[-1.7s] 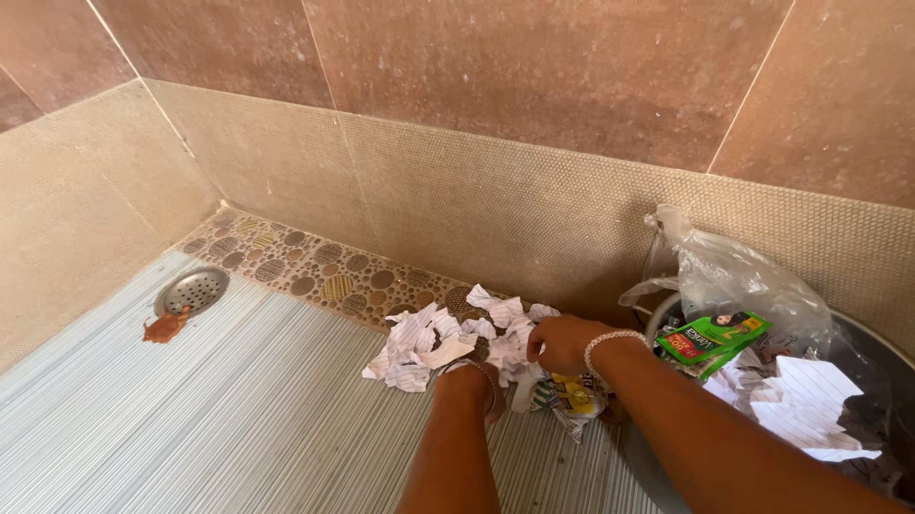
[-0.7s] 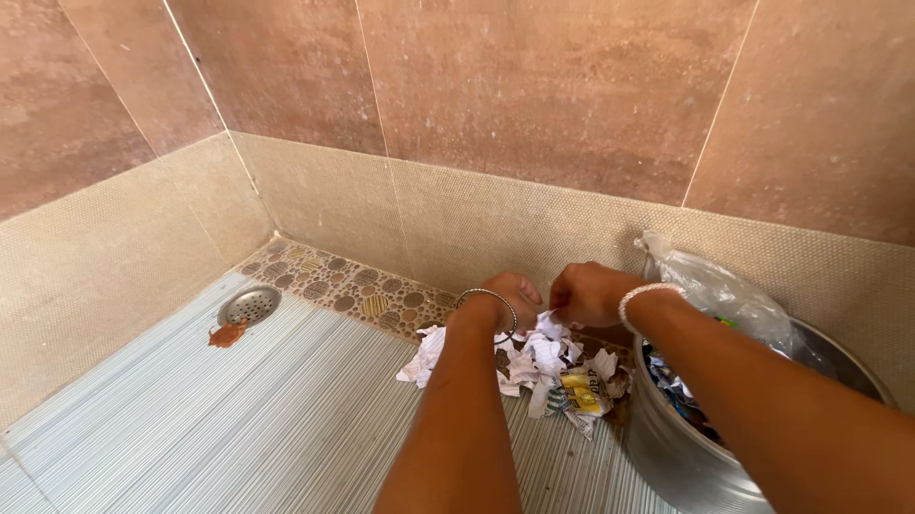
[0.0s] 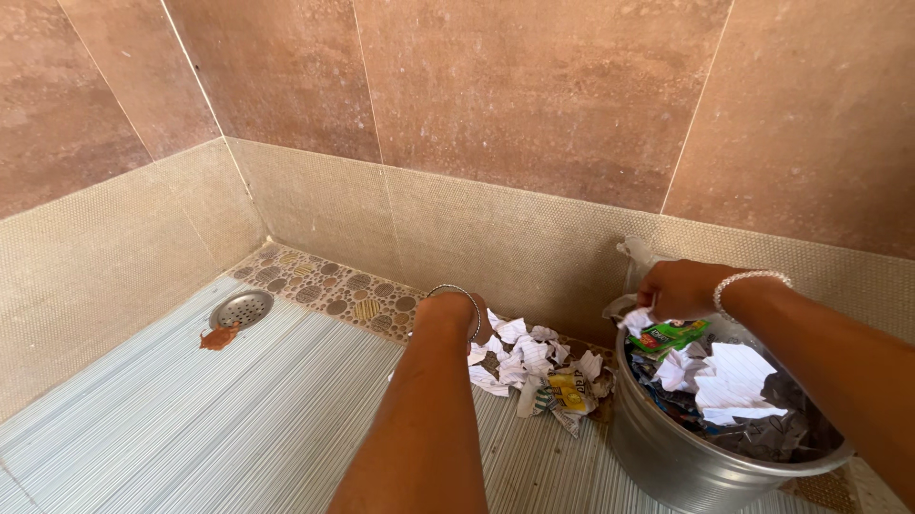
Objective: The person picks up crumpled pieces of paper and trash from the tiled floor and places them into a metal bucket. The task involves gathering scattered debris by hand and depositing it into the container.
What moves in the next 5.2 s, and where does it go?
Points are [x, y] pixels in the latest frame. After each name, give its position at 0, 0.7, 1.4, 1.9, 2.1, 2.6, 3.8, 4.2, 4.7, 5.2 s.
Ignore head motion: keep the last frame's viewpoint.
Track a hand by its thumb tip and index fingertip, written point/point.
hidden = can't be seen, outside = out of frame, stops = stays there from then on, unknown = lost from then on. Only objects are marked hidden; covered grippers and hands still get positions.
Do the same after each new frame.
small crumpled white paper scrap: [636, 320] [707, 339] [690, 324] [690, 324] [690, 324] [690, 324] [690, 324] [690, 324] hidden hidden
crumpled printed wrapper: [559, 394] [559, 394] [559, 394] [559, 394] [559, 394] [559, 394] [550, 342] [549, 317] [549, 295] [605, 293]
left hand: [475, 335]/[469, 341] [472, 336]/[463, 338] [472, 340]/[463, 339] [476, 349]/[467, 345] [486, 360]/[477, 355] [516, 392]/[507, 386] [533, 348]/[525, 348] [527, 304]/[530, 300] [516, 291]/[526, 291] [503, 293]/[507, 298]
right hand: [654, 321]/[646, 311] [705, 332]/[703, 340] [617, 314]/[609, 321] [567, 338]/[558, 345] [555, 347]/[550, 349] [549, 363]/[543, 369] [571, 356]/[538, 322] [557, 328]/[550, 313] [575, 292]/[540, 291] [597, 289]/[610, 301]

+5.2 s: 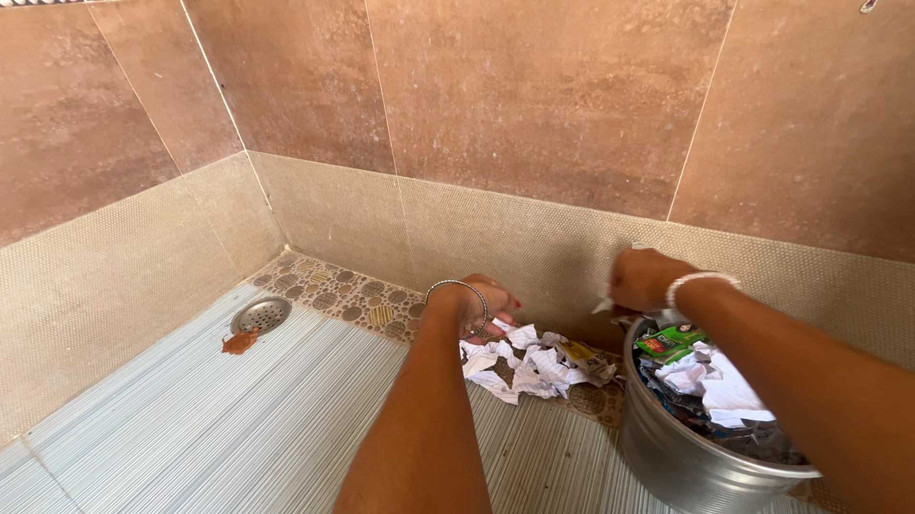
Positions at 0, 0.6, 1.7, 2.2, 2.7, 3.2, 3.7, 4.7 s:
crumpled printed wrapper: [612, 304] [710, 330] [690, 332] stops
long torn white paper piece: hidden hidden hidden hidden hidden [480, 350] [489, 345] [532, 326]
left hand: [512, 304]/[517, 309] [514, 323]/[506, 332] [506, 332]/[499, 334] [491, 347]/[483, 342] [492, 379]/[483, 368] [493, 397]/[483, 382] [501, 386]/[490, 371] [534, 329]/[524, 310]
right hand: [604, 300]/[617, 312] [733, 344]/[714, 331] [618, 322]/[613, 314] [572, 342]/[568, 338] [544, 365]/[538, 356] [538, 373]/[533, 367] [537, 375]/[532, 367] [541, 312]/[555, 320]

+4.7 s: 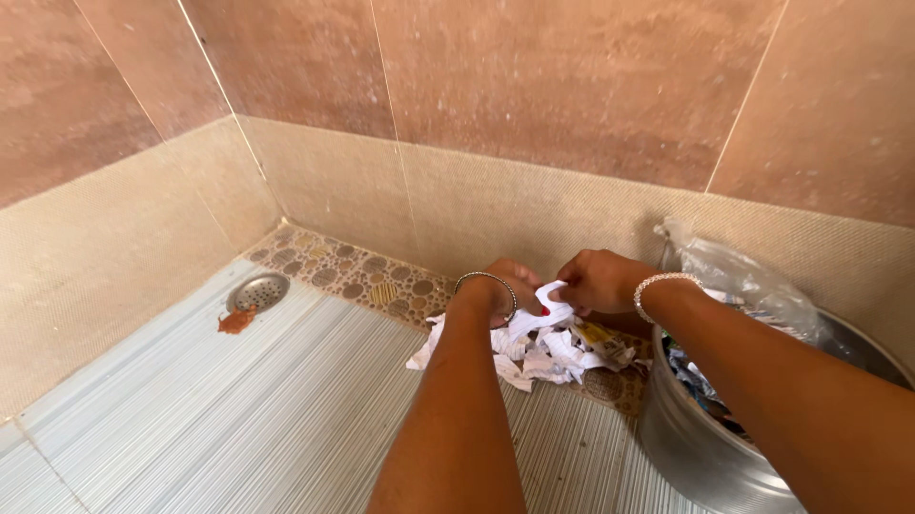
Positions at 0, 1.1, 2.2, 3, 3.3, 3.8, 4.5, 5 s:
long torn white paper piece: [543, 310] [755, 314] stops
crumpled white paper scrap: hidden hidden hidden [511, 339] [511, 339] [517, 343] [533, 315] [539, 298]
small lined paper scrap: hidden hidden hidden hidden hidden hidden [504, 320] [505, 300]
left hand: [546, 316]/[535, 293] [513, 310]/[510, 309] [463, 321]/[462, 300] [492, 348]/[492, 319] [490, 351]/[488, 319] [493, 355]/[489, 341] [507, 319]/[503, 306] [514, 302]/[525, 290]
right hand: [554, 297]/[570, 305] [822, 314]/[805, 307] [572, 311]/[567, 311] [541, 329]/[538, 327] [546, 339]/[541, 338] [551, 336]/[543, 324] [552, 309]/[552, 301] [530, 320]/[530, 290]

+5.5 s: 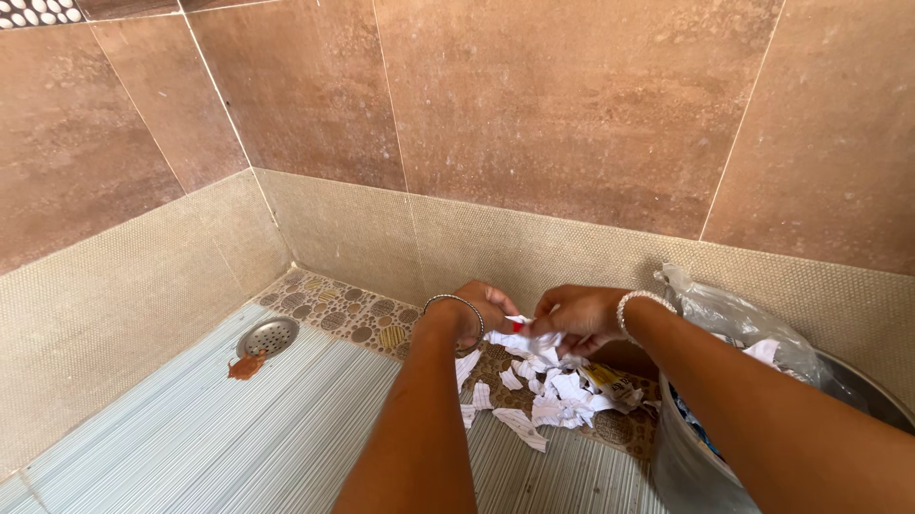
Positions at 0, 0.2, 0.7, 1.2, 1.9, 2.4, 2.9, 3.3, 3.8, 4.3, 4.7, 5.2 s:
crumpled white paper scrap: [542, 340] [546, 330] [549, 327] [570, 343] [734, 358] [754, 375] [754, 375] [754, 375] [754, 375] [754, 375] [754, 375] hidden
small lined paper scrap: [508, 338] [511, 337] [519, 334] [470, 327] [487, 361] [501, 361] [556, 310] [574, 292] [655, 317] [804, 376] [796, 384] hidden
left hand: [518, 332]/[515, 322] [517, 332]/[517, 318] [516, 325]/[517, 317] [451, 313]/[446, 316] [477, 345]/[474, 339] [490, 343]/[487, 331] [545, 299]/[544, 295] [567, 284]/[569, 278] [544, 300]/[546, 304] [526, 319]/[522, 324] [510, 334]/[513, 337] [472, 352]/[470, 358]
right hand: [525, 334]/[536, 331] [528, 324]/[536, 321] [534, 315]/[544, 315] [557, 328]/[564, 333] [687, 344]/[685, 342] [801, 362]/[779, 347] [642, 313]/[640, 297] [585, 300]/[584, 292] [670, 318]/[663, 310] [832, 350]/[774, 357] [691, 309]/[688, 319] [595, 340]/[588, 344]

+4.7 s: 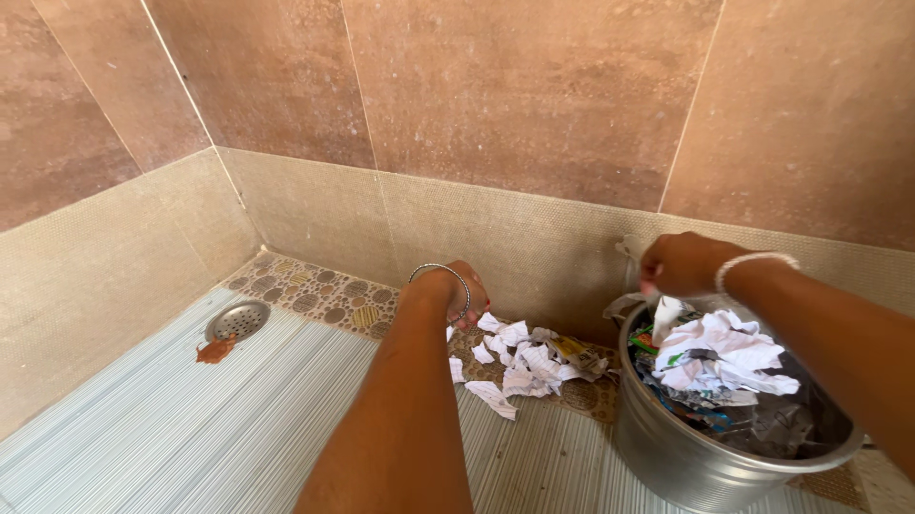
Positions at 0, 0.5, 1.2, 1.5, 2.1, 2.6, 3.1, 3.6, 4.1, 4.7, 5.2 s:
wide lined paper piece: hidden [430, 356] [430, 356] [430, 356] [457, 367] [498, 316] [524, 319] [518, 313] [507, 285] [527, 294] [526, 274]
left hand: [477, 310]/[481, 314] [441, 331]/[438, 337] [420, 383]/[416, 385] [426, 385]/[421, 385] [445, 343]/[441, 338] [470, 291]/[481, 284] [502, 302]/[507, 275] [504, 293]/[501, 291] [491, 265]/[493, 265] [439, 252]/[434, 255] [515, 234]/[517, 240]
right hand: [649, 281]/[647, 291] [560, 314]/[553, 319] [513, 343]/[508, 349] [514, 350]/[510, 356] [519, 340]/[515, 343] [515, 328]/[528, 321] [516, 305]/[523, 301] [518, 301]/[523, 295] [506, 268]/[511, 274] [519, 277]/[531, 277] [524, 257]/[522, 258]

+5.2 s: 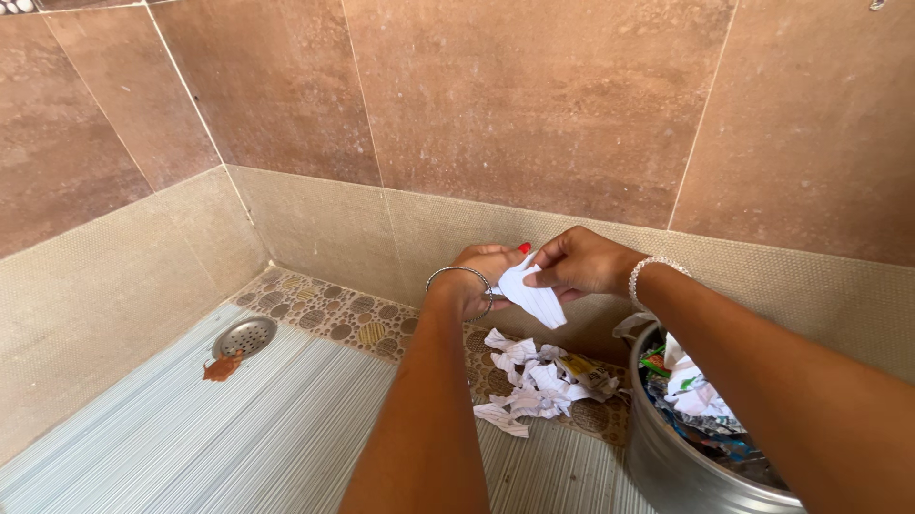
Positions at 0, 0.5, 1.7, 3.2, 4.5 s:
wide lined paper piece: [532, 293] [642, 296] hidden hidden hidden
torn lined paper strip: [453, 392] [453, 392] [453, 392] [445, 395] [527, 345]
left hand: [520, 254]/[523, 259] [512, 287]/[513, 295] [476, 341]/[468, 345] [440, 401]/[410, 384] [496, 347]/[488, 345]
right hand: [529, 279]/[527, 279] [644, 282]/[639, 278] [593, 320]/[593, 320] [506, 383]/[509, 385] [537, 333]/[543, 334]

